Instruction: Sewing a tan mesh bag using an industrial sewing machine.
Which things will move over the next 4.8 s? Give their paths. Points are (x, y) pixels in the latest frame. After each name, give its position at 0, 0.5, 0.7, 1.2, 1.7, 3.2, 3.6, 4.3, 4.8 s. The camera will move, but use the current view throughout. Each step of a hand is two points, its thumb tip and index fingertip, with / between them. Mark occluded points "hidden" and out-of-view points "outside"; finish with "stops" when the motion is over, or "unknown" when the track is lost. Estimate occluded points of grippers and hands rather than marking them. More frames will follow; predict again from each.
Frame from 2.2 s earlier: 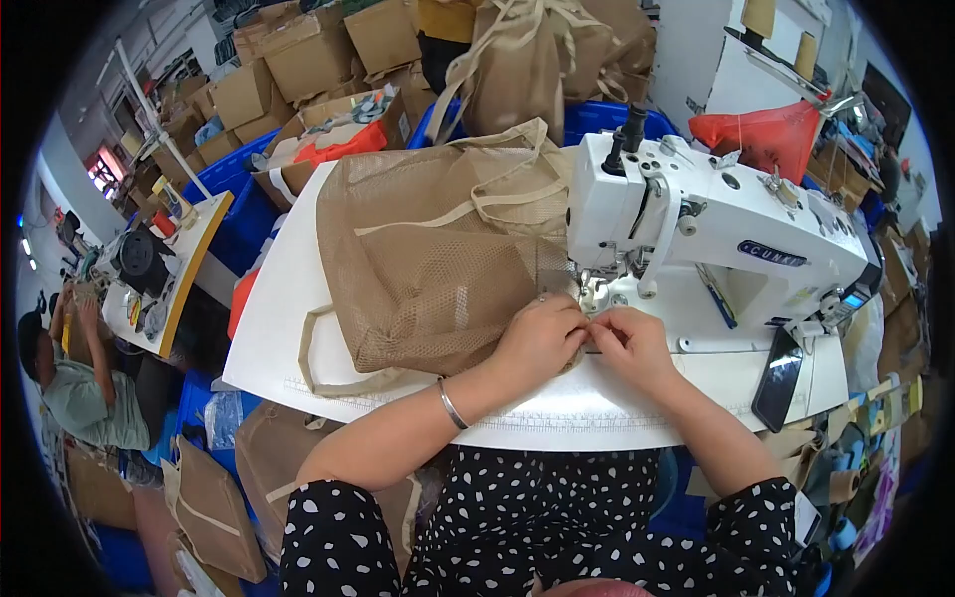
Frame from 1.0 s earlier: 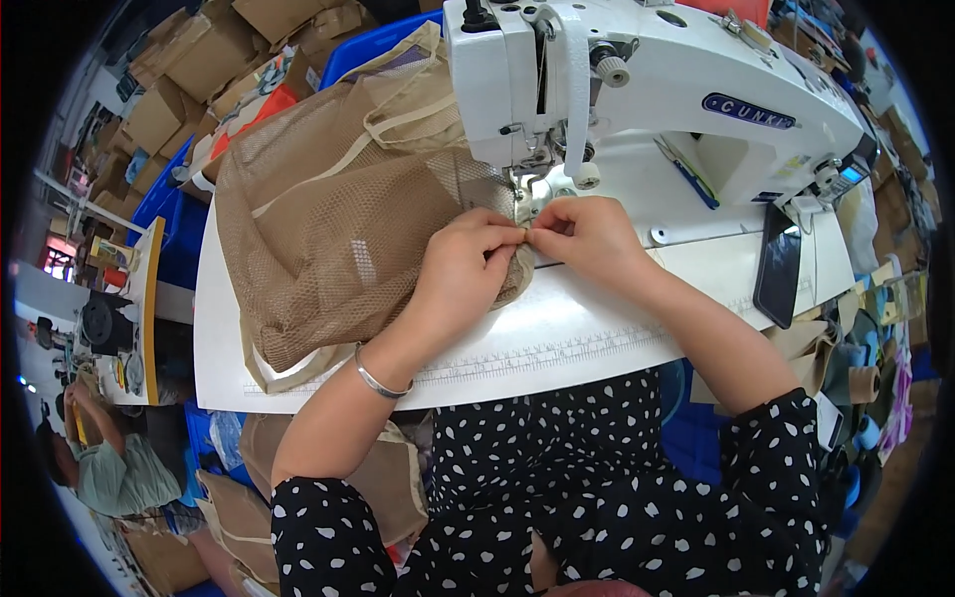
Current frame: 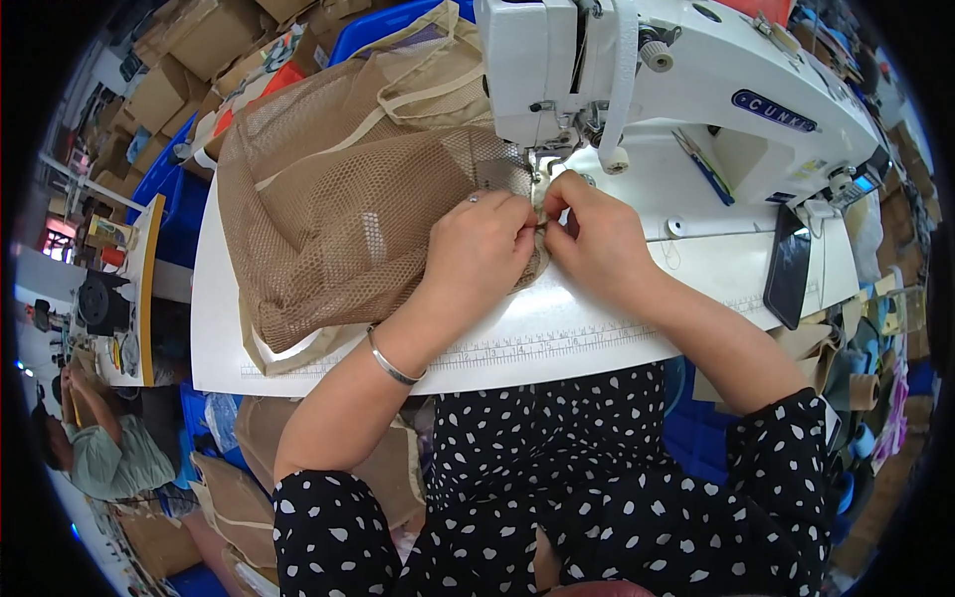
left hand: (526, 228)/(523, 223) (530, 228)/(523, 224) (527, 239)/(524, 226) (514, 265)/(525, 242) (515, 231)/(513, 220) (529, 255)/(538, 234) (523, 263)/(539, 241) (535, 240)/(529, 218) (520, 233)/(517, 223)
right hand: (552, 222)/(555, 216) (560, 229)/(550, 219) (562, 238)/(551, 224) (554, 231)/(545, 220) (560, 235)/(553, 224) (567, 258)/(555, 247) (566, 253)/(554, 244) stops

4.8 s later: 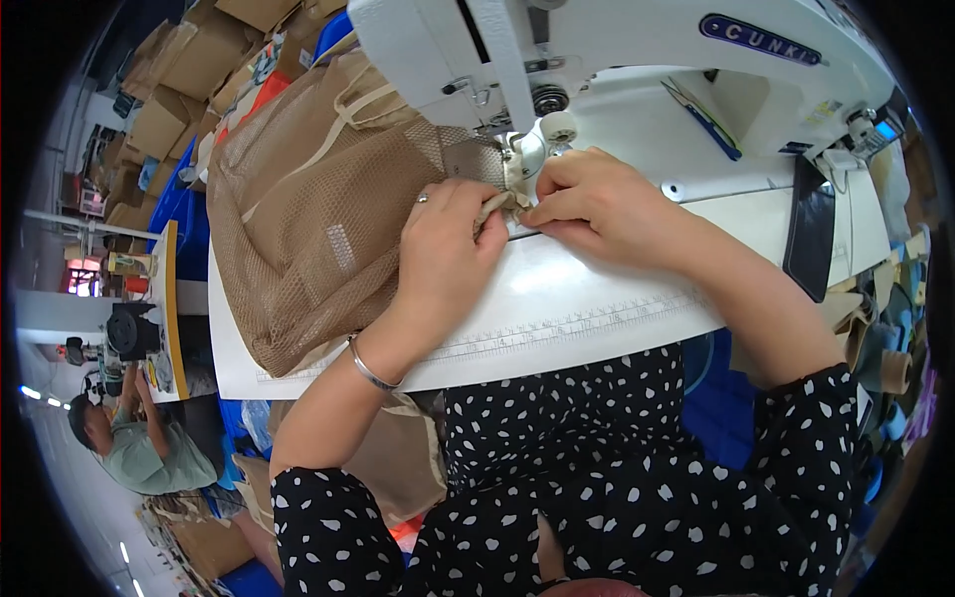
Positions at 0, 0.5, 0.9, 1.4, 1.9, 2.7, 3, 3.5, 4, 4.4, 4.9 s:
left hand: (499, 216)/(494, 206) (499, 213)/(495, 200) (493, 226)/(508, 207) (492, 227)/(510, 202) (498, 223)/(510, 203) (493, 216)/(517, 201) (495, 217)/(525, 203) (514, 221)/(527, 198) (516, 217)/(525, 199) (514, 214)/(508, 203) (511, 214)/(508, 203)
right hand: (547, 227)/(536, 225) (542, 230)/(531, 224) (544, 230)/(536, 228) (550, 225)/(532, 223) (553, 219)/(538, 217) (551, 219)/(542, 211) (552, 220)/(544, 209) (549, 216)/(550, 207) (544, 207)/(549, 200) (546, 207)/(547, 200) (560, 226)/(534, 215)

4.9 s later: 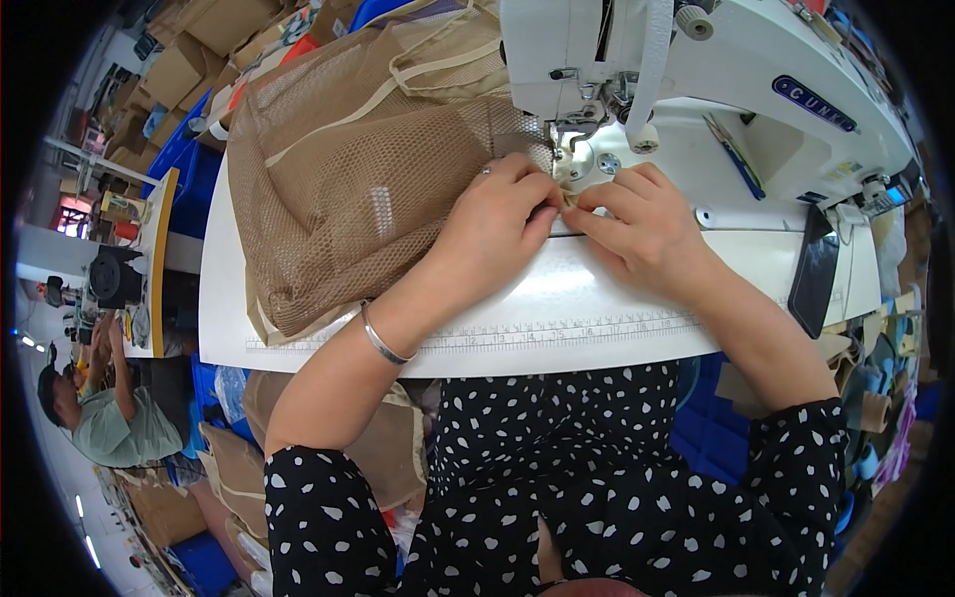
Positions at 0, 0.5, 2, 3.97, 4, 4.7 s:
left hand: (549, 212)/(548, 201) (542, 211)/(552, 198) (535, 210)/(536, 192) (520, 221)/(543, 206) (520, 221)/(544, 206) (529, 229)/(546, 213)

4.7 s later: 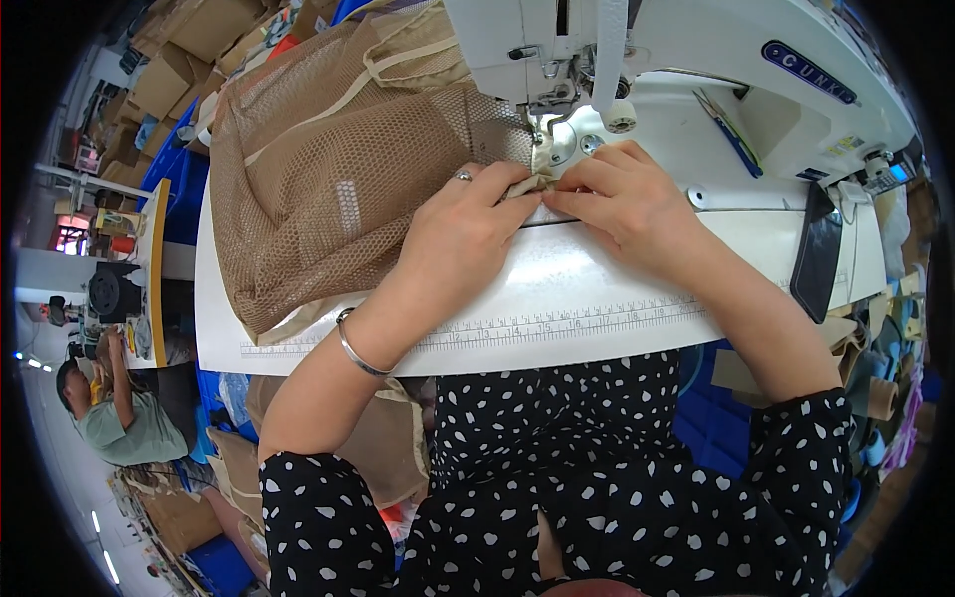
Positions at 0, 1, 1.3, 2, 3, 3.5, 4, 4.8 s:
tan mesh bag: (346, 161) (348, 163) (349, 162) (355, 158) (361, 162) stops
left hand: (513, 218)/(530, 201) (509, 223)/(541, 192) (515, 230)/(544, 196) (517, 232)/(544, 197) (525, 224)/(547, 197) (532, 222)/(551, 197) stops
right hand: (576, 214)/(555, 198) (583, 221)/(565, 211) (619, 175)/(597, 162) (578, 190)/(572, 182) (573, 175)/(568, 169) (582, 182)/(560, 177) (584, 189)/(579, 180) (577, 188)/(571, 164)

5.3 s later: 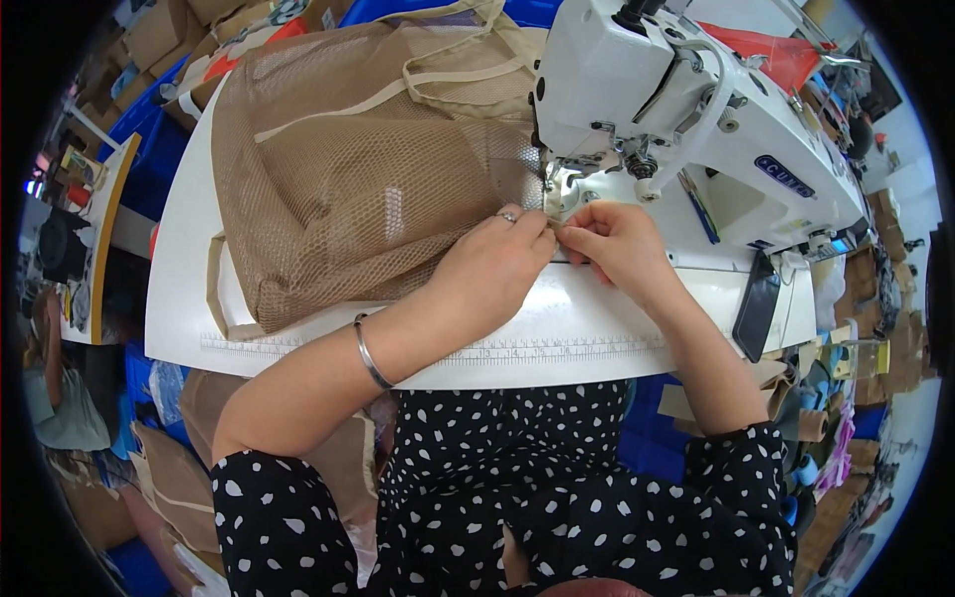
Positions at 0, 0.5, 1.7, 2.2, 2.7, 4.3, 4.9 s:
left hand: (526, 265)/(547, 238) (523, 261)/(544, 239) (521, 260)/(551, 232) (523, 261)/(545, 236) (527, 273)/(535, 253) (532, 239)/(531, 227) (524, 243)/(529, 230)
right hand: (561, 233)/(565, 239) (565, 231)/(559, 233) (564, 225)/(560, 235) (560, 231)/(557, 235) (557, 256)/(562, 249) (546, 240)/(548, 232) (550, 244)/(550, 233)

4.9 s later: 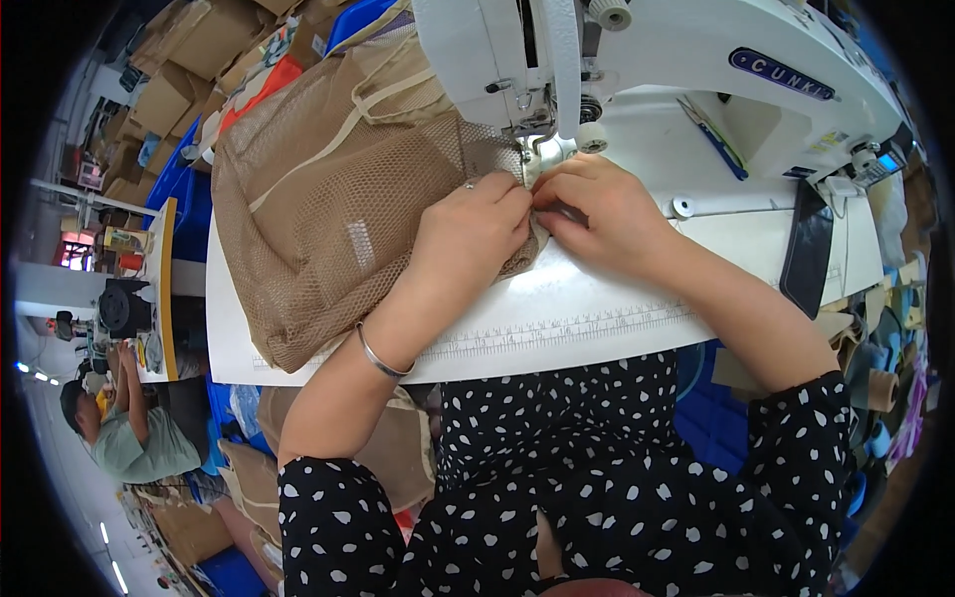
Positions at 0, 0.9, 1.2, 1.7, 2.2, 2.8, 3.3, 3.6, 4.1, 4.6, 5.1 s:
tan mesh bag: (351, 194) (355, 202) (351, 206) (351, 191) (355, 193) (355, 194) (357, 182) (355, 183) (357, 184) (356, 179) (361, 169)
left hand: (521, 220)/(522, 207) (508, 273)/(503, 248) (531, 267)/(524, 237) (522, 265)/(529, 189) (526, 251)/(528, 178) (519, 252)/(530, 198) (509, 247)/(530, 192) (513, 251)/(530, 194) (516, 253)/(533, 194) (515, 245)/(532, 189) (512, 237)/(531, 182)
right hand: (547, 216)/(546, 204) (564, 238)/(546, 211) (564, 235)/(555, 213) (570, 239)/(557, 213) (572, 227)/(551, 192) (569, 226)/(555, 199) (573, 231)/(558, 204) (571, 230)/(558, 204) (576, 231)/(554, 204) (582, 225)/(552, 197) (582, 203)/(558, 185)

